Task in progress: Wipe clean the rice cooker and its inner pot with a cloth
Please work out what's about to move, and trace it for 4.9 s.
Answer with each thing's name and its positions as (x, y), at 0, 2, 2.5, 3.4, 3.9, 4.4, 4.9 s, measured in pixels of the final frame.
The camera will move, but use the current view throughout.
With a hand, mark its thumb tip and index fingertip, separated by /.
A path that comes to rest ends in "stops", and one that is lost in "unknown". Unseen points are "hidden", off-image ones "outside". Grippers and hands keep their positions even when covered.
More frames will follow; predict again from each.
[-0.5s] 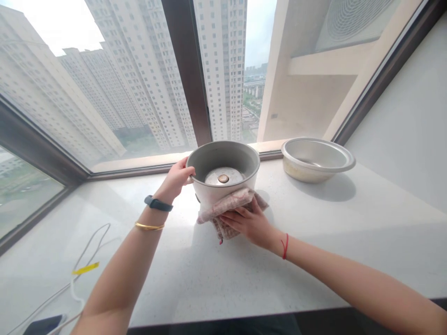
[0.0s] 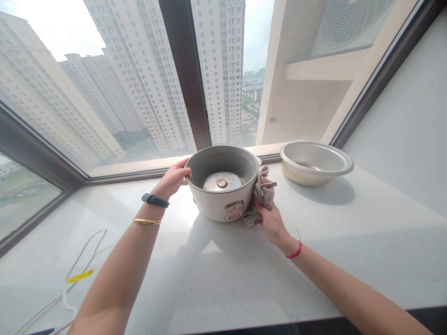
white rice cooker body: (222, 184) (220, 191) (220, 191) (222, 191) (274, 176) (320, 167) (321, 163)
silver inner pot: (316, 162) (232, 133) (221, 166) (221, 168) (275, 151) (326, 146) (327, 141)
pinkish-brown cloth: (261, 195) (384, 231) stops
left hand: (192, 175)/(200, 162) (163, 164)/(166, 159) (181, 170)/(184, 169) (175, 177)/(191, 173) (232, 160)/(244, 158) unknown
right hand: (253, 198)/(252, 195) (274, 137)/(277, 132) (249, 157)/(253, 160) (262, 157)/(256, 162) (319, 142)/(311, 147) (378, 138)/(355, 137) (396, 122)/(371, 138)

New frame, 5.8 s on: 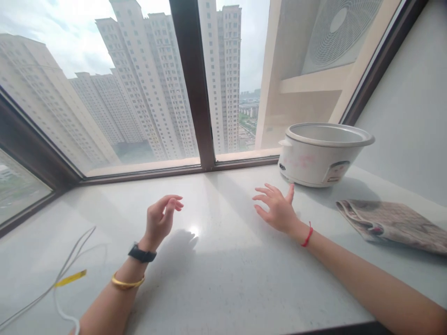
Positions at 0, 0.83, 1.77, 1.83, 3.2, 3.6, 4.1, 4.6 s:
left hand: (174, 201)/(181, 202) (185, 210)/(187, 208) (184, 211)/(185, 198) (184, 211)/(185, 199) (185, 212)/(187, 203) stops

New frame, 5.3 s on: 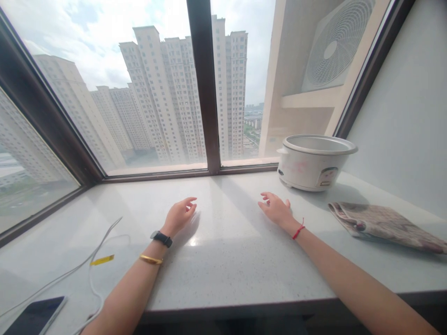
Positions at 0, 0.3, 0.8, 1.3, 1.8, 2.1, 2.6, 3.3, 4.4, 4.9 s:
left hand: (195, 205)/(197, 200) (193, 204)/(195, 197) (192, 203)/(194, 196) (193, 204)/(195, 197) (193, 205)/(193, 195) (194, 205)/(193, 194) (194, 205)/(194, 195) (195, 207)/(193, 202) (195, 207)/(195, 203) (196, 208)/(195, 211)

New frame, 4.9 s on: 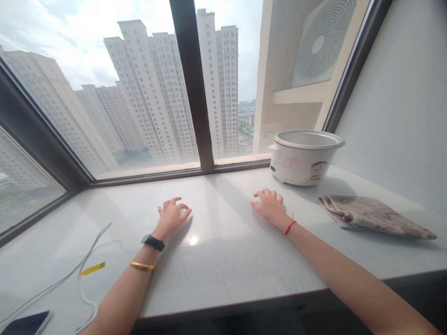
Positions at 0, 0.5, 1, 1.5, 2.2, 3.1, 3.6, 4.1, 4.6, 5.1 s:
left hand: (189, 209)/(188, 211) (189, 210)/(187, 203) (189, 211)/(187, 210) (187, 205)/(180, 191) (187, 207)/(186, 204) (188, 205)/(183, 195) (188, 204)/(185, 199) (189, 207)/(188, 209) (189, 207)/(188, 203) (190, 207)/(189, 209)

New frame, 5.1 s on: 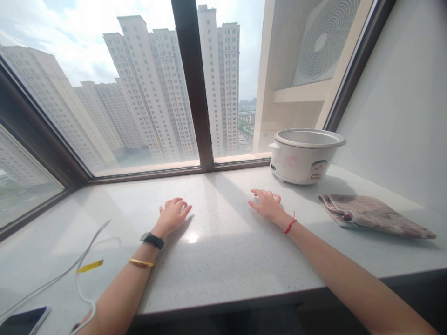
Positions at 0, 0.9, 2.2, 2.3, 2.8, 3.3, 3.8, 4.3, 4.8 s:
left hand: (189, 205)/(188, 207) (188, 204)/(187, 201) (188, 205)/(189, 209) (188, 205)/(189, 206) (188, 205)/(187, 201) (188, 205)/(188, 201) (188, 205)/(188, 202) (188, 205)/(186, 197) (188, 205)/(186, 198)

